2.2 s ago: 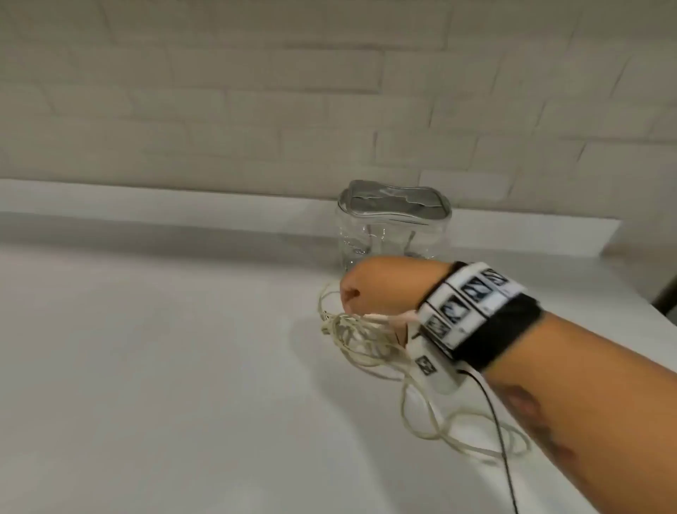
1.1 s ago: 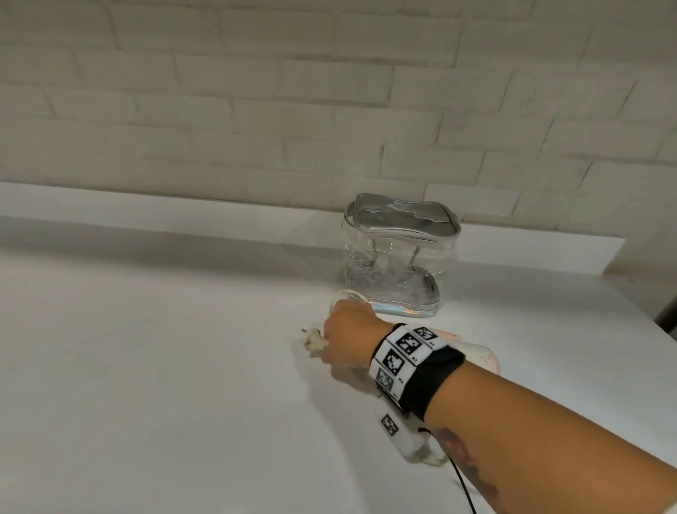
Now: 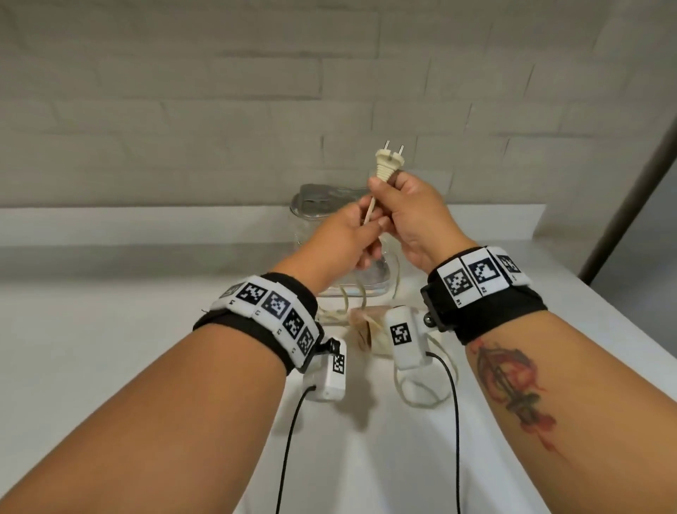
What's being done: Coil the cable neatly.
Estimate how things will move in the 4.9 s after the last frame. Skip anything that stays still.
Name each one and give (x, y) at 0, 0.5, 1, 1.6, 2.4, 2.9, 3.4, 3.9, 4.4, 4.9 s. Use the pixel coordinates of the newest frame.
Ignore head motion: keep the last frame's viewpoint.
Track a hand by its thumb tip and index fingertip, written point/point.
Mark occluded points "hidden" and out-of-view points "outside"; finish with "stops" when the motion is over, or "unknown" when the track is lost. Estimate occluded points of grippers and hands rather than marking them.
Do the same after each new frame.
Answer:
cream power cable with plug: (370, 265) (327, 275) (327, 294) (331, 276) (328, 265) (323, 282) (312, 279) (308, 293) (339, 251) (307, 300)
left hand: (387, 222)/(384, 224) (322, 224)/(316, 247) (346, 222)/(345, 243) (330, 220)/(324, 243) (291, 228)/(287, 247) (321, 226)/(316, 248) (292, 227)/(285, 251) (325, 225)/(314, 247) (332, 224)/(322, 248) (329, 223)/(334, 241)
right hand: (371, 180)/(370, 188) (387, 242)/(386, 250) (327, 190)/(325, 218) (387, 192)/(382, 216) (424, 195)/(421, 220) (349, 187)/(348, 203) (396, 206)/(393, 225) (347, 188)/(346, 215) (365, 192)/(352, 201) (326, 207)/(317, 197)

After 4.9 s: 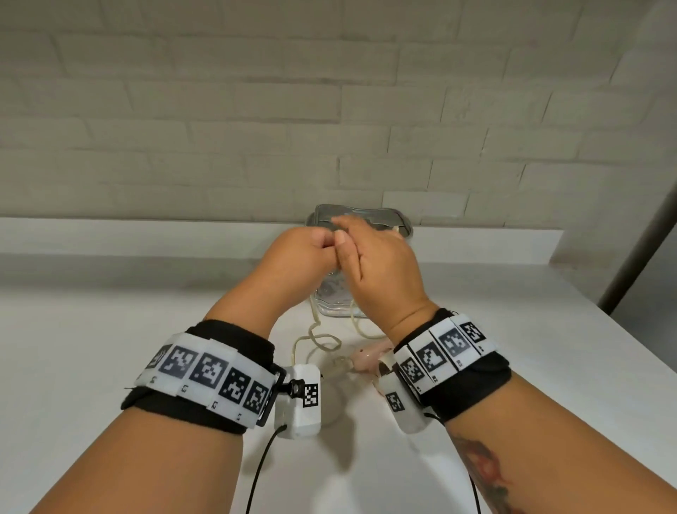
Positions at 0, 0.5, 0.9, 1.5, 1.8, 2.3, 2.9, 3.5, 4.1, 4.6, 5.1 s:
cream power cable with plug: (319, 323) (350, 266) (312, 314) (307, 322) (346, 262) (326, 314) (361, 276) (323, 272) (323, 249) (310, 233) (340, 254)
pink and white hair dryer: (374, 362) (374, 362) (374, 362) (374, 362) (374, 362) (383, 358) (346, 398) (313, 347) (317, 363) (322, 358) (313, 370)
left hand: (344, 246)/(349, 266) (331, 245)/(322, 268) (344, 256)/(337, 267) (340, 243)/(351, 251) (338, 254)/(327, 270) (333, 238)/(331, 259) (346, 224)/(386, 245) (328, 226)/(314, 183) (332, 222)/(370, 220) (333, 223)/(321, 197) (353, 257)/(367, 288)
right hand: (342, 232)/(334, 220) (425, 221)/(415, 236) (338, 214)/(347, 232) (326, 216)/(315, 218) (350, 193)/(368, 231) (340, 208)/(339, 229) (374, 179)/(372, 219) (337, 290)/(345, 309) (356, 265)/(343, 268) (355, 266)/(339, 272) (362, 247)/(368, 257)

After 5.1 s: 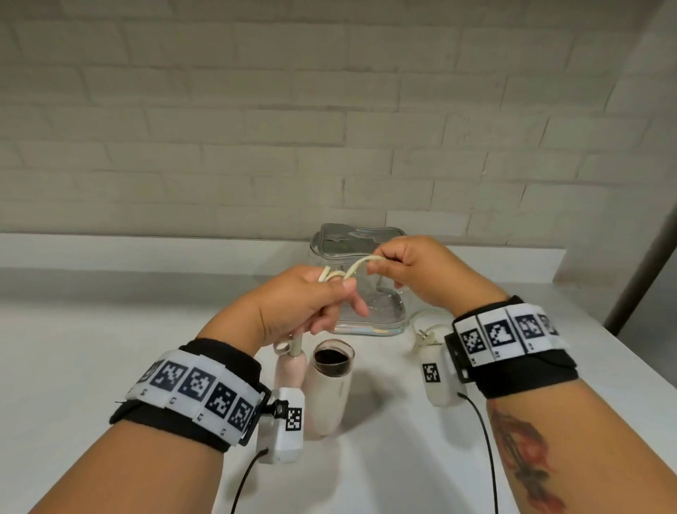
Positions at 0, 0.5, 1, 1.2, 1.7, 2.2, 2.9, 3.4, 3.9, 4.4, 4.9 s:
cream power cable with plug: (344, 273) (315, 262) (340, 270) (346, 271) (311, 254) (340, 268) (307, 265) (334, 271) (325, 264) (338, 271) (320, 266)
pink and white hair dryer: (317, 387) (325, 380) (323, 385) (331, 390) (329, 380) (325, 388) (328, 377) (328, 384) (332, 380) (329, 386) (332, 377)
left hand: (357, 278)/(370, 307) (368, 271)/(362, 227) (358, 291)/(366, 285) (360, 277)/(385, 294) (330, 245)/(322, 226) (363, 279)/(379, 307) (329, 241)/(346, 260) (353, 267)/(378, 271) (349, 256)/(353, 252) (356, 276)/(377, 294) (345, 252)/(351, 282)
right hand: (365, 266)/(372, 276) (363, 312)/(340, 306) (370, 228)/(382, 240) (366, 225)/(381, 251) (334, 307)/(339, 315) (351, 243)/(352, 246) (346, 291)/(338, 301) (345, 286)/(336, 289) (348, 303)/(337, 310) (359, 271)/(344, 276) (355, 291)/(345, 294)

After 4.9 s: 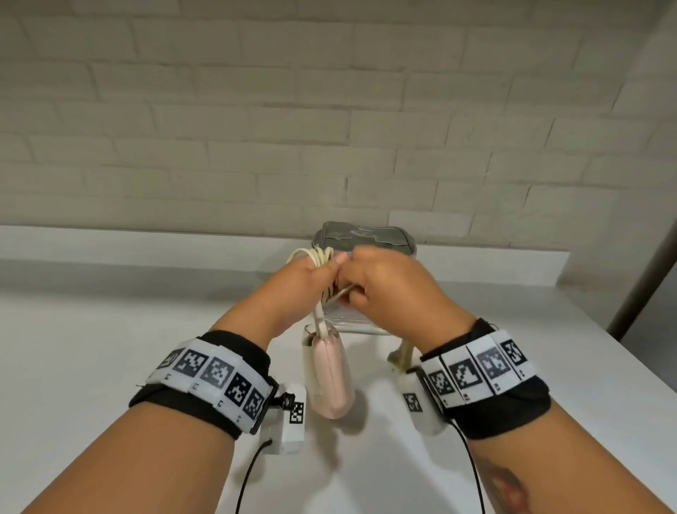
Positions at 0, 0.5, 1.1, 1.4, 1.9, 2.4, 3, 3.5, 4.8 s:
cream power cable with plug: (319, 263) (344, 288) (344, 291) (350, 287) (345, 283) (343, 274) (332, 277) (349, 285) (344, 278)
left hand: (344, 250)/(350, 279) (363, 325)/(350, 324) (345, 266)/(344, 282) (354, 264)/(353, 273) (339, 260)/(341, 270) (341, 254)/(344, 259) (336, 257)/(343, 261) (351, 257)/(347, 265) (344, 259)/(344, 259)
right hand: (354, 288)/(344, 291) (340, 262)/(332, 280) (367, 287)/(376, 299) (367, 256)/(353, 272) (359, 264)/(344, 268) (344, 263)/(352, 243) (336, 279)/(345, 255) (379, 238)/(374, 238) (367, 258)/(339, 267)

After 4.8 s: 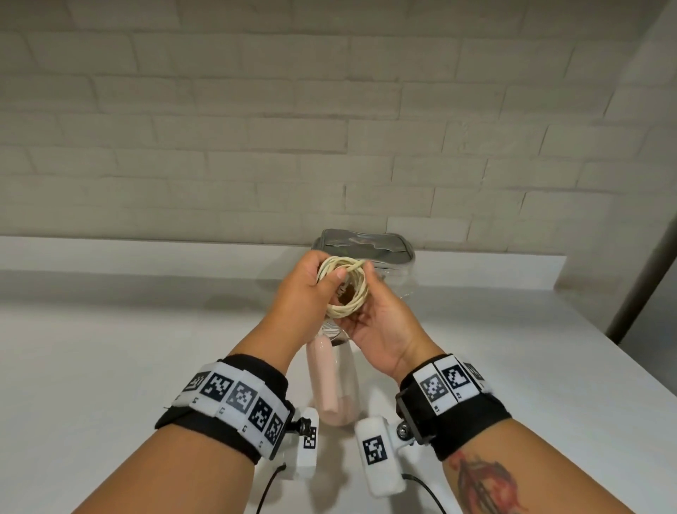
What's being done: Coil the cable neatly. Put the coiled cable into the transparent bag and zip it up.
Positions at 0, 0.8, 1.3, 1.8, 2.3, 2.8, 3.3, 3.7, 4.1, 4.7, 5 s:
cream power cable with plug: (344, 286) (358, 288) (354, 286) (348, 285) (348, 299) (351, 298) (337, 295) (337, 294) (334, 293) (312, 284) (298, 273)
pink and white hair dryer: (333, 379) (339, 379) (336, 378) (336, 378) (341, 383) (341, 383) (341, 380) (339, 374) (345, 372) (329, 376) (321, 371)
left hand: (344, 267)/(344, 268) (346, 298)/(349, 296) (342, 291)/(347, 288) (340, 289)/(345, 283) (350, 269)/(347, 268) (354, 268)/(322, 244) (340, 264)/(344, 268) (340, 288)/(337, 284) (348, 292)/(350, 287) (328, 283)/(326, 279) (313, 274)/(311, 273)
right hand: (366, 266)/(338, 275) (361, 291)/(358, 279) (353, 292)/(349, 282) (350, 281)/(348, 275) (358, 307)/(346, 297) (347, 330)/(335, 304) (337, 305)/(337, 261) (401, 267)/(400, 264) (357, 300)/(349, 296) (373, 271)/(373, 239) (388, 292)/(374, 285)

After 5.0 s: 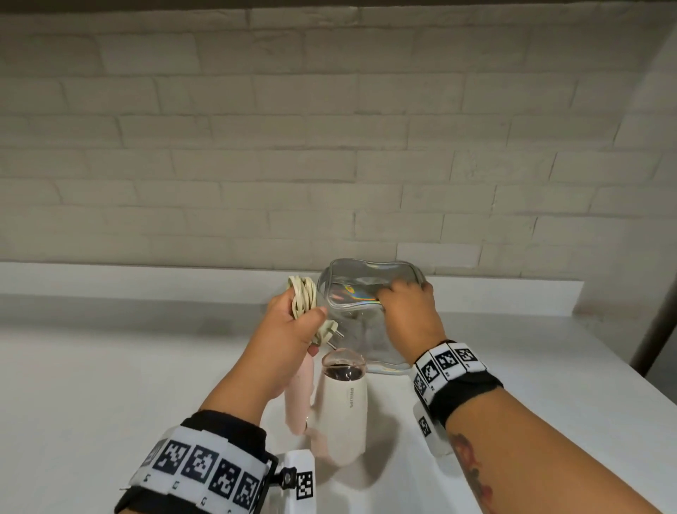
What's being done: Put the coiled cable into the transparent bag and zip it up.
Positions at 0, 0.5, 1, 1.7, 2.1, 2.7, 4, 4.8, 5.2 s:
cream power cable with plug: (309, 305) (302, 269) (383, 252) (408, 350) (414, 397) (414, 397) (414, 397) (414, 397) hidden
pink and white hair dryer: (331, 407) (336, 390) (389, 320) (381, 402) (348, 401) stops
transparent zip bag with iridescent lid: (368, 316) (390, 369) (389, 375) (371, 370) (367, 384) (363, 378) (353, 372) (358, 377) (350, 379)
left hand: (323, 307)/(322, 306) (315, 272)/(313, 266) (406, 272)/(392, 257) (405, 368)/(391, 355) (423, 381)/(441, 384) (353, 314)/(340, 310) (335, 296)/(336, 295) (388, 326)/(394, 325) (382, 312)/(388, 311)
right hand: (399, 322)/(385, 315) (391, 286)/(392, 294) (404, 252)/(409, 258) (386, 289)/(385, 284) (384, 377)/(380, 372) (399, 304)/(383, 300) (417, 328)/(415, 336) (403, 362)/(400, 370) (340, 356)/(350, 369)

